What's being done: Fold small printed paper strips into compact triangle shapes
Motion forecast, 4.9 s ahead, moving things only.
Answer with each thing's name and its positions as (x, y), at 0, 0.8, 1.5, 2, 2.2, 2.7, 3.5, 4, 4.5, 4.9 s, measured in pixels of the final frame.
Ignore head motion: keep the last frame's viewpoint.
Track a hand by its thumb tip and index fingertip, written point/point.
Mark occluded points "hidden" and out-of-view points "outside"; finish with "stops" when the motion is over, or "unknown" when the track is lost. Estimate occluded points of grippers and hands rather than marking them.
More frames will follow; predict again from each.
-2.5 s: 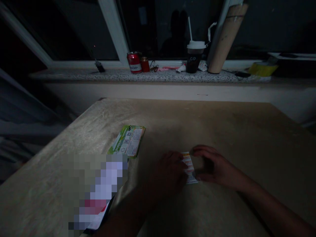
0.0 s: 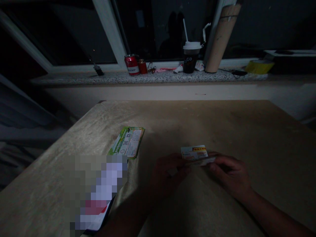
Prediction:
small folded printed paper: (197, 156) (196, 158) (193, 169) (196, 169) (198, 168) (194, 165) (192, 164) (180, 159) (194, 159) (191, 166)
left hand: (190, 169)/(196, 163) (184, 163)/(186, 161) (189, 171)/(192, 169) (193, 174)/(198, 176) (191, 174)/(196, 177) (189, 170)/(192, 170) (188, 167)/(189, 173) (170, 154)/(172, 158) (181, 155)/(182, 157) (184, 162)/(183, 166)
right hand: (207, 165)/(205, 165) (206, 162)/(203, 160) (201, 169)/(199, 168) (201, 172)/(199, 173) (203, 167)/(203, 171) (202, 168)/(199, 166) (197, 171)/(195, 172) (204, 167)/(202, 169) (204, 163)/(202, 158) (202, 163)/(198, 158)

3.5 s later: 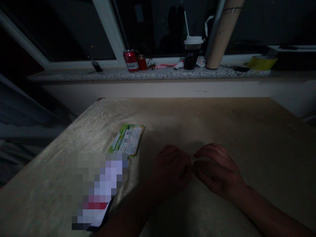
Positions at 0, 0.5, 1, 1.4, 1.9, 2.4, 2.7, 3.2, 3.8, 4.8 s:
small folded printed paper: (193, 161) (181, 156) (195, 156) (192, 163) (193, 156) (200, 153) (204, 156) (202, 160) (197, 163) (197, 170)
left hand: (189, 164)/(190, 170) (170, 151)/(172, 155) (181, 153)/(182, 154) (185, 159)/(183, 163) (177, 149)/(181, 153) (190, 166)/(193, 161) (193, 165)/(196, 167) (191, 170)/(189, 157) (191, 163)/(189, 164) (190, 162)/(191, 167)
right hand: (198, 168)/(196, 169) (205, 164)/(203, 166) (204, 160)/(204, 155) (203, 160)/(199, 155) (207, 164)/(200, 158) (214, 163)/(210, 165) (212, 160)/(210, 168) (208, 154)/(206, 164) (210, 158)/(198, 153) (204, 164)/(202, 164)

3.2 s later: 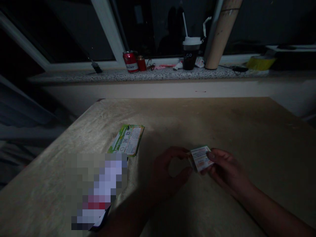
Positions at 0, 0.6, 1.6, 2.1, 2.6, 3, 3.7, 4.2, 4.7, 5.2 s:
small folded printed paper: (200, 159) (195, 163) (196, 169) (195, 171) stops
left hand: (190, 170)/(188, 157) (189, 163)/(188, 163) (189, 162)/(189, 167) (190, 165)/(190, 166) (191, 166)/(191, 167) (191, 165)/(192, 167) (192, 166)/(193, 168) (191, 166)/(193, 167) (190, 166)/(192, 166) (190, 167)/(192, 169)
right hand: (207, 154)/(204, 163) (208, 158)/(197, 153) (202, 164)/(201, 164) (202, 166)/(201, 164) (201, 166)/(201, 164) (202, 167)/(202, 165) (202, 167)/(201, 167) stops

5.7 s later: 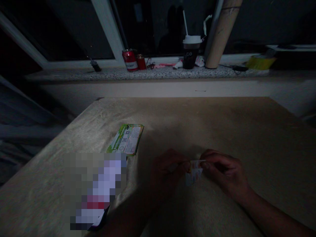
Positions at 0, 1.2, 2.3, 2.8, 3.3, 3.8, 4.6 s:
small folded printed paper: (194, 171) (191, 180) (182, 162) (190, 172) (189, 164) (188, 159) (186, 160)
left hand: (188, 165)/(190, 166) (193, 165)/(193, 170) (176, 147)/(176, 148) (184, 154)/(181, 149) (185, 155)/(187, 162) (186, 163)/(186, 151) (188, 168)/(183, 159)
right hand: (203, 165)/(201, 168) (193, 172)/(199, 183) (196, 162)/(194, 168) (199, 157)/(199, 154) (196, 164)/(195, 167) (195, 161)/(194, 152) (193, 162)/(191, 158)

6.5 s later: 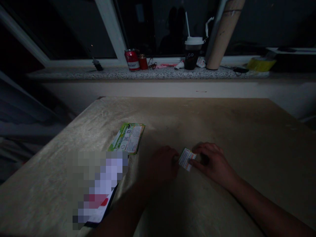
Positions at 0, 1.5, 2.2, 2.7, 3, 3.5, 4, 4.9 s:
left hand: (176, 161)/(178, 159) (189, 167)/(192, 168) (190, 179)/(191, 172) (187, 164)/(186, 165) (186, 161)/(184, 162) (186, 159)/(182, 164) (183, 162)/(181, 165) (184, 160)/(182, 162)
right hand: (191, 162)/(192, 155) (198, 159)/(195, 157) (196, 160)/(195, 155) (197, 160)/(195, 158) (195, 160)/(195, 160) (194, 161)/(194, 160) (194, 161)/(194, 162) (194, 162)/(194, 164)

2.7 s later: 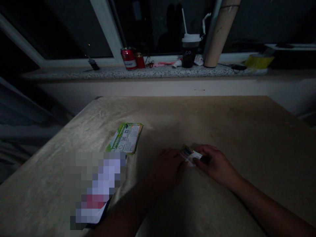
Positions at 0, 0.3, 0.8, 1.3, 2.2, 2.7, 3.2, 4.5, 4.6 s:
right hand: (195, 159)/(194, 157) (194, 159)/(194, 158) (193, 159)/(192, 158) (192, 160)/(193, 160) (192, 161)/(192, 163) (195, 161)/(193, 162) (195, 158)/(197, 164) (196, 163)/(182, 158) (196, 163)/(182, 157)

